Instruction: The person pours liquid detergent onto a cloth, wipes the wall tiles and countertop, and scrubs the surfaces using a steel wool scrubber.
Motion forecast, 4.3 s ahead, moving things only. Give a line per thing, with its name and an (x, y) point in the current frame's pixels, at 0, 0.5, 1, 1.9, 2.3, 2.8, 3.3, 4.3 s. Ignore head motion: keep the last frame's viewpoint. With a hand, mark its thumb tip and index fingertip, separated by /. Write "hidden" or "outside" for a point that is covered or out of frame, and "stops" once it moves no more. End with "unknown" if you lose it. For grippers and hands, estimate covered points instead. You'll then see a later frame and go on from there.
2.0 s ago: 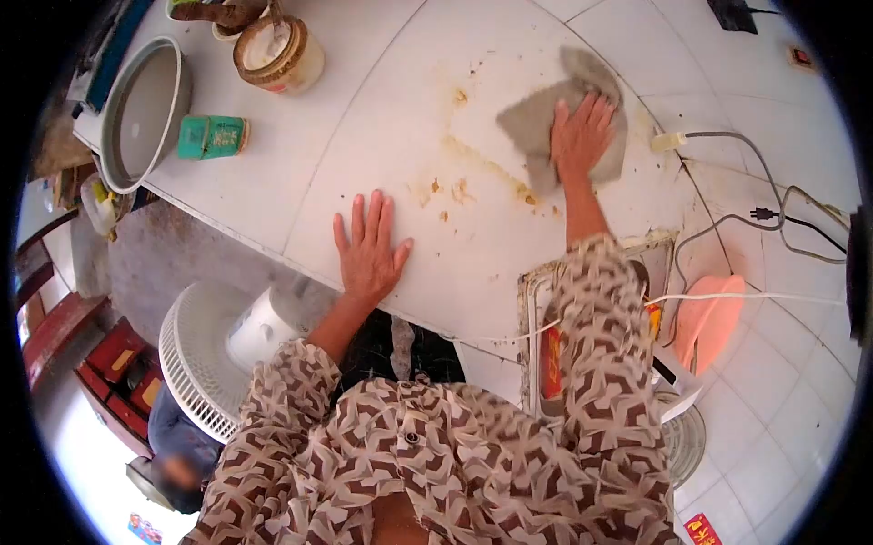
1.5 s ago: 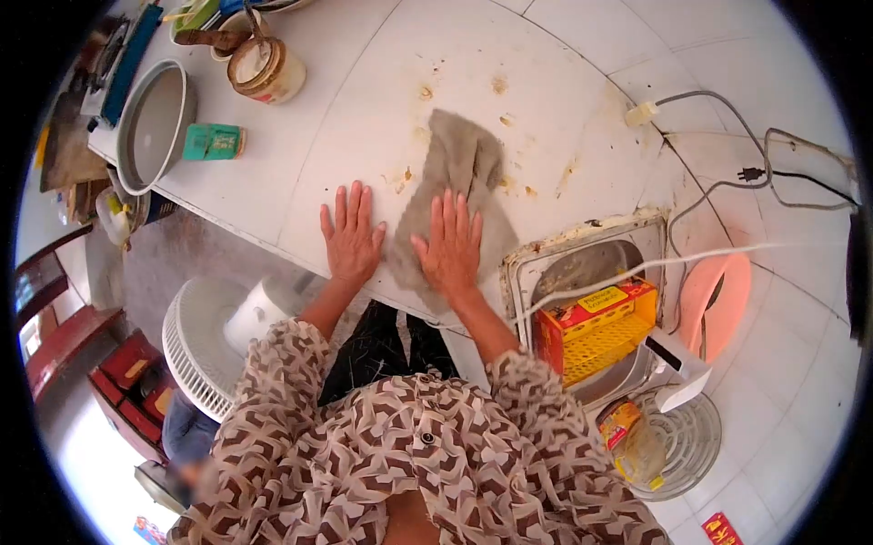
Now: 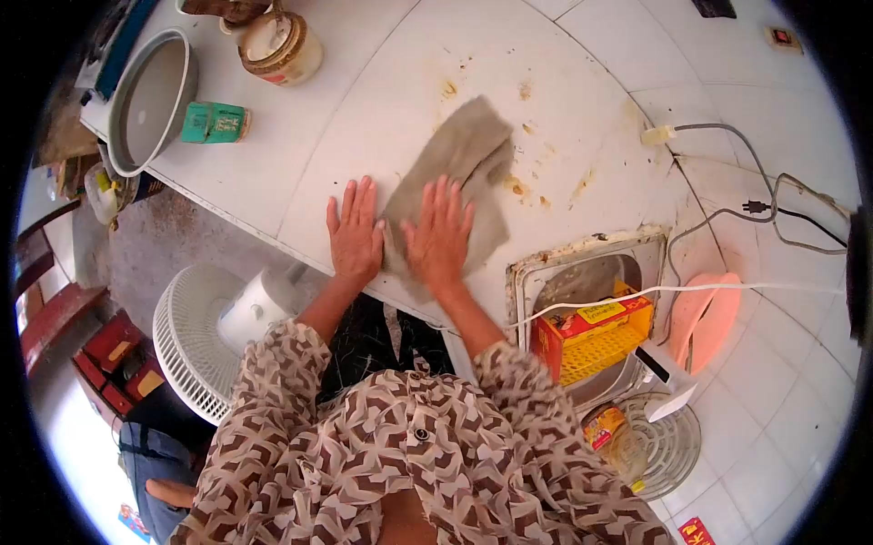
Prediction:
grey-beige cleaning cloth: (450, 191) (447, 71) (460, 161) (423, 143) (484, 216) (463, 212) (532, 144) (531, 123)
left hand: (382, 221)/(372, 184) (378, 219)/(365, 184) (380, 212)/(368, 179) (423, 169)/(424, 130) (506, 239)/(523, 207) (461, 245)/(477, 212) (549, 150)/(564, 121) (539, 115)/(545, 85)
right hand: (407, 216)/(435, 177) (421, 56)/(450, 28) (429, 167)/(464, 136) (498, 273)/(534, 263) (494, 271)/(540, 262) stops

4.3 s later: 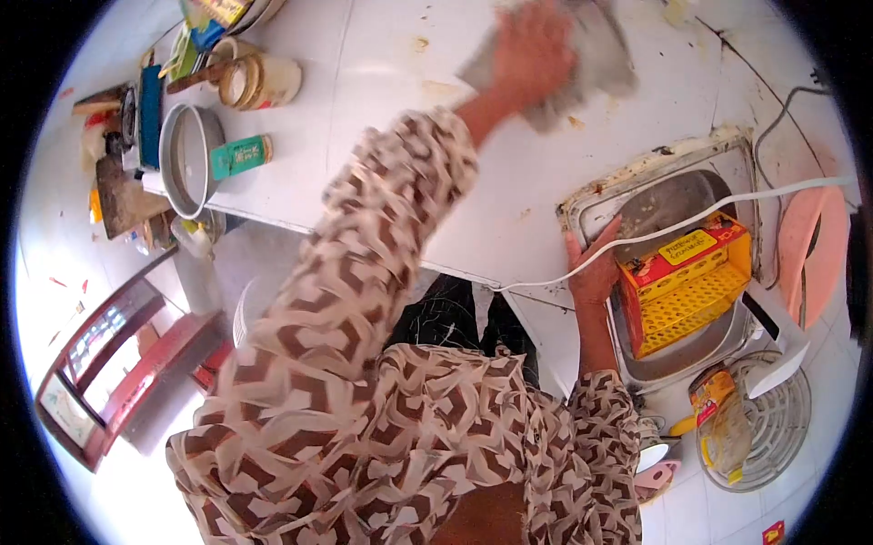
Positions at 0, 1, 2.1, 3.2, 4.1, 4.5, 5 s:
grey-beige cleaning cloth: (559, 61) (540, 127) (409, 136) (402, 156) stops
steel wool scrubber: (637, 401) (637, 401) (651, 393) (508, 106) (581, 129) (511, 108) (454, 68)
left hand: (563, 50)/(554, 16) (540, 157)/(543, 123) (393, 154)/(368, 137) (387, 173)/(358, 152) stops
right hand: (568, 236)/(622, 218) (601, 260)/(638, 242) (645, 397)/(659, 390) (526, 113)/(534, 112) (571, 134)/(572, 132) (524, 116)/(532, 110) (472, 76)/(480, 67)

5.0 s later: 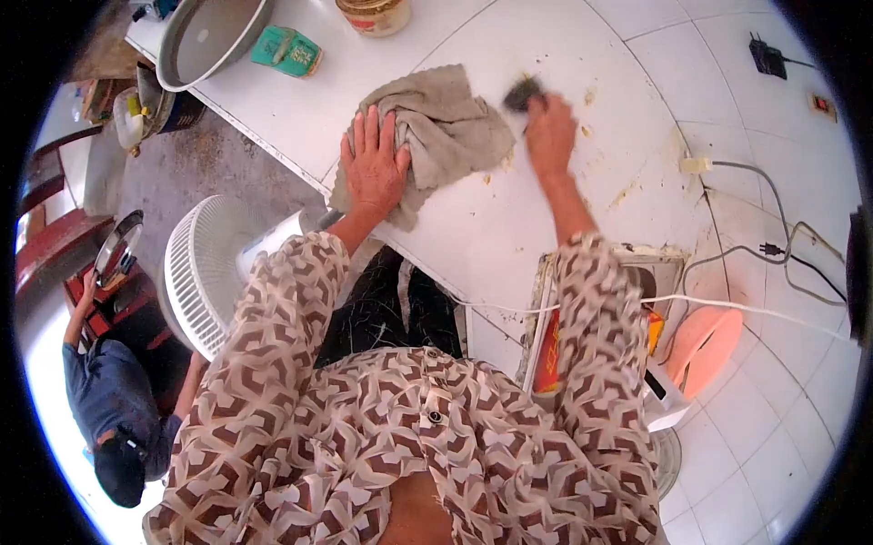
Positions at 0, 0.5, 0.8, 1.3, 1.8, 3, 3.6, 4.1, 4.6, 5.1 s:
steel wool scrubber: (524, 95) (525, 69) (532, 53) (529, 62) outside (663, 105) (590, 89) (583, 107) (545, 79) (642, 171)
right hand: (529, 109)/(537, 105) (530, 84)/(539, 79) (539, 66)/(545, 64) (541, 70)/(546, 68) (559, 14)/(561, 12) (648, 105)/(651, 105) (594, 103)/(596, 96) (584, 120)/(588, 117) (566, 95)/(568, 91) (628, 194)/(636, 183)

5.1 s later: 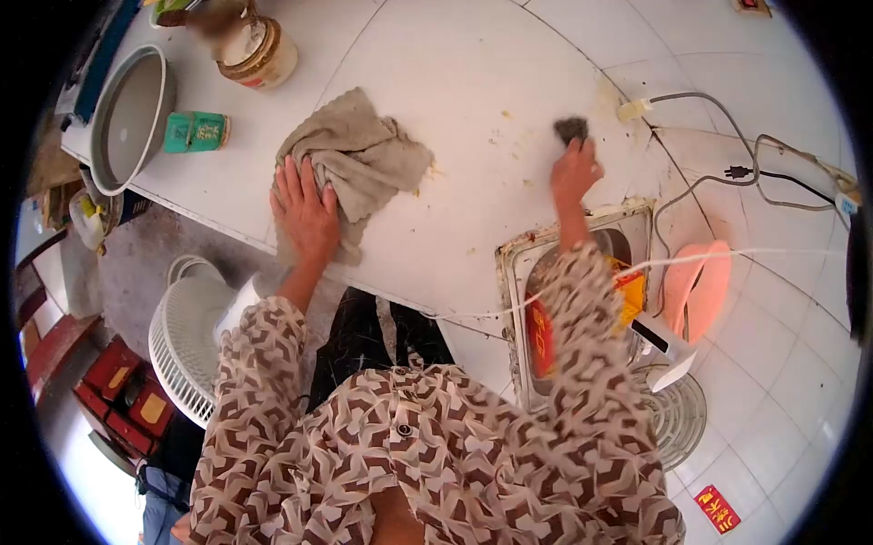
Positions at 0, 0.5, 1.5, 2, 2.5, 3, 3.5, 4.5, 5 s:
steel wool scrubber: (572, 131) (582, 128) (571, 58) (611, 87) (646, 128) (597, 115) (576, 114) (627, 101) (647, 88)
right hand: (565, 157)/(570, 144) (574, 148)/(581, 149) (576, 76)/(582, 76) (610, 107)/(615, 105) (630, 138)/(632, 133) (603, 137)/(611, 131) (590, 127)/(597, 120) (626, 103)/(632, 102) (642, 83)/(647, 91)

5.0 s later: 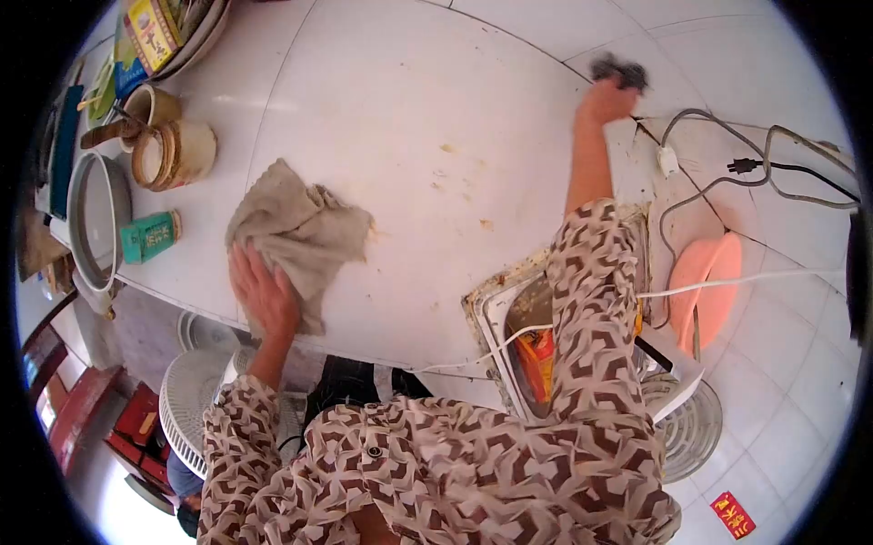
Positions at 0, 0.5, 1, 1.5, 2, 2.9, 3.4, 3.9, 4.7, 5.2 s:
steel wool scrubber: (618, 74) (660, 93) (655, 71) (709, 87) (709, 52) (598, 89) (582, 108) (351, 44) (622, 149) (608, 185)
right hand: (610, 69)/(619, 77) (650, 77)/(654, 90) (657, 74)/(655, 80) (698, 88)/(705, 94) (686, 49)/(699, 64) (576, 81)/(589, 77) (576, 107)/(583, 104) (377, 51)/(382, 34) (589, 171)/(610, 170) (570, 193)/(589, 198)

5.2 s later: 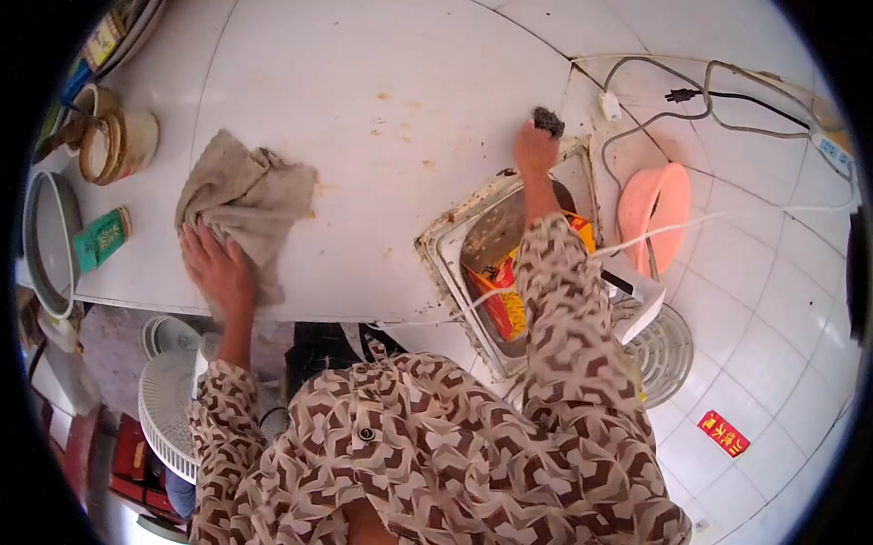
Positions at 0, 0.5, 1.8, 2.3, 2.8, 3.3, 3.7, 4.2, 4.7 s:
grey-beige cleaning cloth: (243, 213) (244, 210) (238, 212) (241, 212) (242, 209) (243, 209) (240, 210) (222, 203) (218, 206)
steel wool scrubber: (547, 123) (518, 134) (339, 160) (372, 87) (381, 25) (458, 28) (312, 230) (301, 173) (285, 195)
left hand: (230, 241)/(201, 222) (231, 239)/(202, 220) (231, 236)/(202, 219) (233, 237)/(203, 220) (233, 236)/(203, 219) (232, 236)/(203, 219) (215, 239)/(204, 222) (205, 238)/(188, 228) (208, 241)/(187, 233)
right hand: (510, 133)/(529, 137) (473, 135)/(512, 147) (339, 186)/(363, 144) (348, 127)/(381, 90) (359, 48)/(397, 24) (419, 45)/(450, 35) (325, 247)/(328, 210) (299, 213)/(310, 177) (290, 218)/(298, 180)

